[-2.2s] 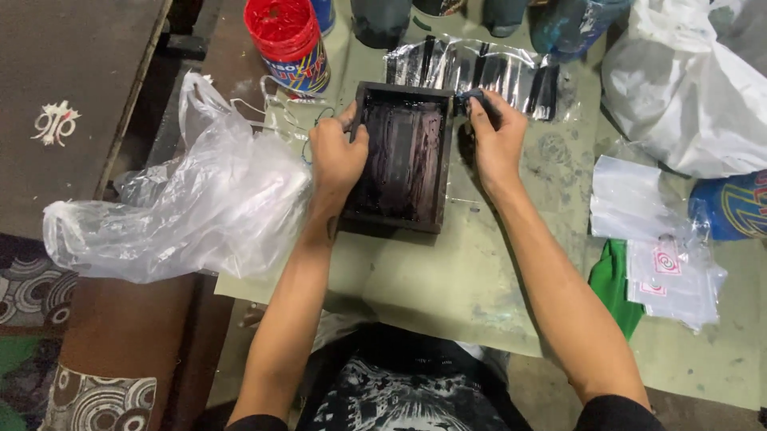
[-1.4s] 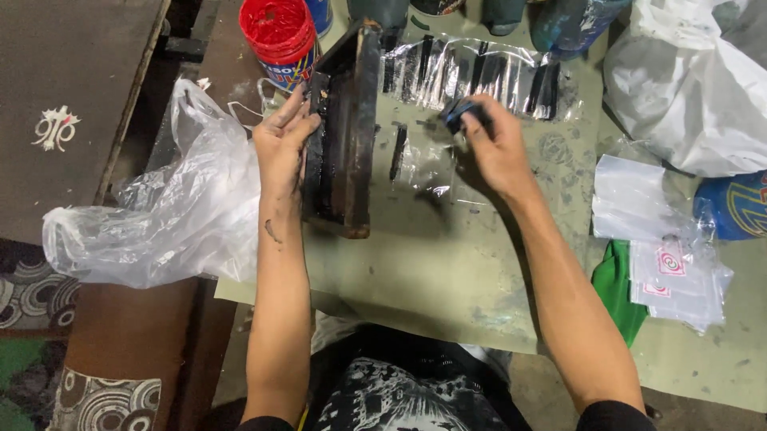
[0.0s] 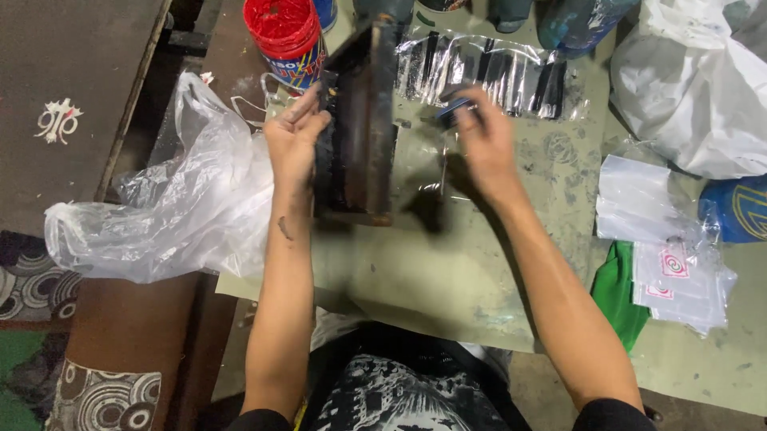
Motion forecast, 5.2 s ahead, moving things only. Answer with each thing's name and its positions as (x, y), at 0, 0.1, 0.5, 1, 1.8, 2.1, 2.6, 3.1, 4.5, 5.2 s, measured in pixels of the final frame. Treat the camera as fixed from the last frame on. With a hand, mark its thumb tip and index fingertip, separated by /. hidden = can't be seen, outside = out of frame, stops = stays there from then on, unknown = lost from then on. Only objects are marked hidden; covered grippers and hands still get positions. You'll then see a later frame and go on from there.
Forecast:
ink-stained wooden screen printing frame: (357, 126) (382, 131) (446, 157) (448, 164) (445, 167) stops
small black squeegee: (455, 109) (511, 90) (527, 89) (524, 93) (508, 101) (506, 100) (495, 110) (466, 113) (430, 162) (456, 119)
left hand: (326, 115)/(312, 87) (346, 117)/(343, 88) (397, 124)/(401, 95) (403, 137)/(410, 107) (405, 135)/(409, 109) (404, 136)/(408, 110) (405, 136)/(411, 112) (422, 93)/(423, 67) (411, 90)/(423, 55) (424, 92)/(435, 80)
right hand: (455, 110)/(447, 99) (514, 90)/(497, 75) (529, 93)/(520, 85) (529, 93)/(517, 91) (511, 107)/(501, 104) (505, 105)/(496, 104) (491, 107)/(487, 106) (457, 114)/(462, 103) (425, 187)/(424, 187) (460, 138)/(449, 122)

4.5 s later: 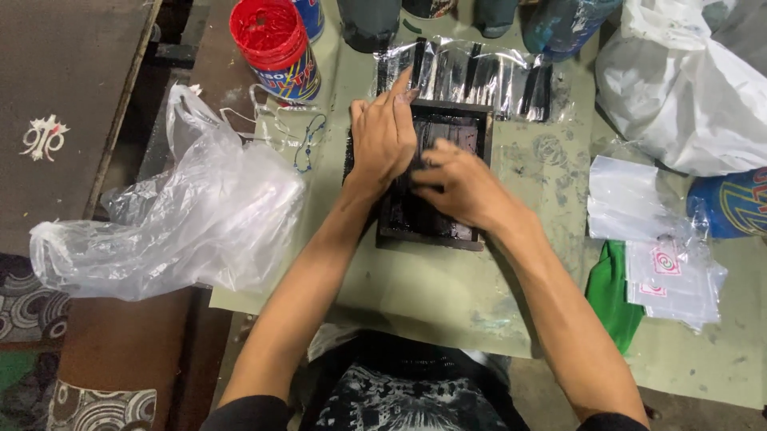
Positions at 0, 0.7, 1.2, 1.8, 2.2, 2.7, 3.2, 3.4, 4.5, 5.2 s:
small black squeegee: (422, 168) (447, 124) (443, 162) (441, 144) (440, 203) (457, 201) (446, 120) (439, 144) (440, 169) (441, 137)
left hand: (400, 97)/(411, 62) (413, 99)/(424, 86) (407, 102)/(413, 77) (409, 102)/(411, 75) (409, 100)/(410, 69) stops
right hand: (417, 193)/(417, 193) (452, 142)/(440, 127) (448, 169)/(435, 159) (458, 160)/(442, 153) (439, 217)/(434, 219) (451, 230)/(444, 214) (446, 125)/(456, 137) (447, 156)/(440, 153) (433, 182)/(440, 188) (462, 146)/(441, 145)

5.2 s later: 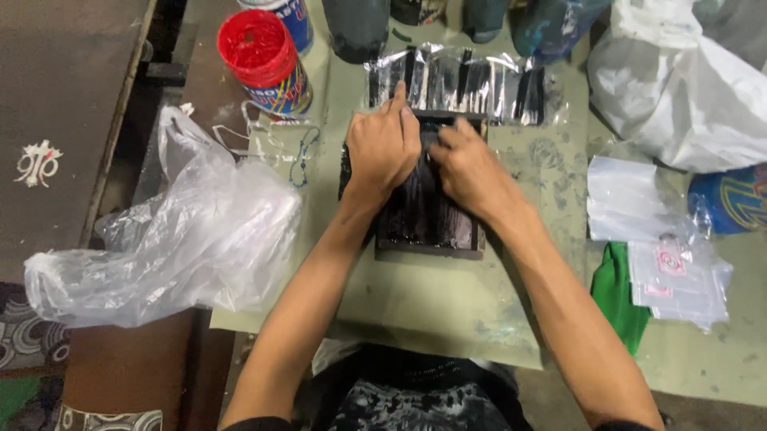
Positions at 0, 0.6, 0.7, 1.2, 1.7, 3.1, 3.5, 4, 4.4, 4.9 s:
ink-stained wooden screen printing frame: (431, 184) (431, 184) (431, 184) (431, 186) (429, 186) (539, 144) (555, 145) (569, 147) (573, 144) (548, 160)
small black squeegee: (436, 146) (457, 158) (454, 141) (460, 141) (460, 141) (576, 110) (594, 109) (608, 109) (615, 105) (581, 122)
left hand: (407, 111)/(401, 80) (410, 113)/(406, 83) (407, 111)/(404, 86) (365, 101)/(362, 63) (368, 162)/(362, 104) (339, 148)/(358, 101) (392, 155)/(383, 95) (387, 146)/(385, 99) (474, 204)/(477, 168) (449, 145)/(461, 121)
right hand: (458, 154)/(437, 155) (458, 175)/(447, 162) (460, 159)/(448, 144) (480, 146)/(492, 135) (466, 169)/(481, 156) (599, 131)/(596, 140) (616, 132)/(612, 143) (630, 137)/(639, 156) (638, 137)/(643, 151) (604, 140)/(600, 133)

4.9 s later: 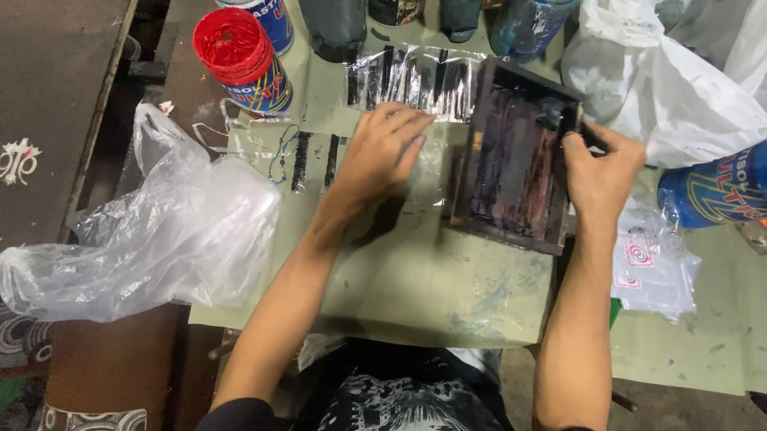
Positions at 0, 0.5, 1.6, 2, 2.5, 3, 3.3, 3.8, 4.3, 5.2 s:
ink-stained wooden screen printing frame: (519, 156) (456, 179) (464, 167) (454, 175) (452, 177) stops
small black squeegee: (551, 119) (485, 134) (497, 115) (481, 131) (479, 132) (476, 137) (476, 137) (475, 136) (473, 136) (462, 147)
left hand: (422, 140)/(434, 117) (419, 139)/(408, 110) (418, 136)/(410, 102) (413, 141)/(404, 118) (412, 142)/(402, 123) (409, 145)/(401, 128) (408, 146)/(399, 128) (405, 131)/(395, 118) (409, 136)/(409, 105) (408, 136)/(407, 110)
right hand: (573, 136)/(569, 130) (504, 150)/(506, 141) (518, 136)/(516, 135) (501, 146)/(502, 139) (496, 146)/(501, 136) (492, 152)/(497, 141) (483, 156)/(494, 140) (500, 129)/(505, 117) (477, 138)/(479, 135) (474, 149)/(479, 133)

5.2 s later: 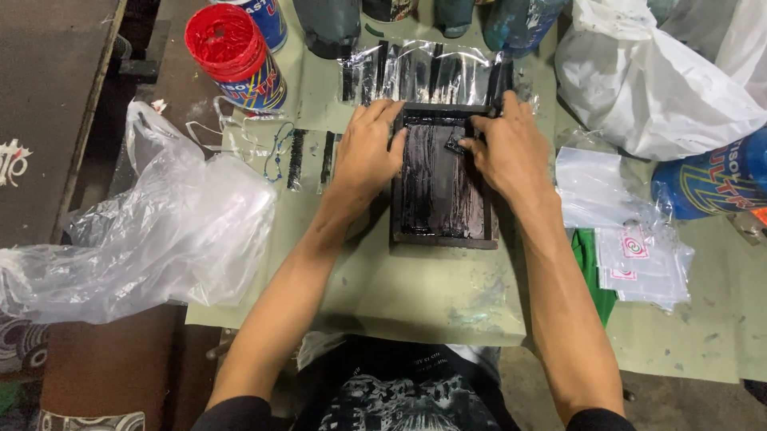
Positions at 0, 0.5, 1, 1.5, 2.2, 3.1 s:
small black squeegee: (458, 141) (463, 134) (446, 123) (447, 159) (448, 132) (423, 197)
right hand: (470, 143)/(475, 127) (459, 145)/(452, 123) (443, 126)/(449, 135) (450, 167)/(442, 169) (455, 145)/(447, 144) (423, 209)/(410, 200)

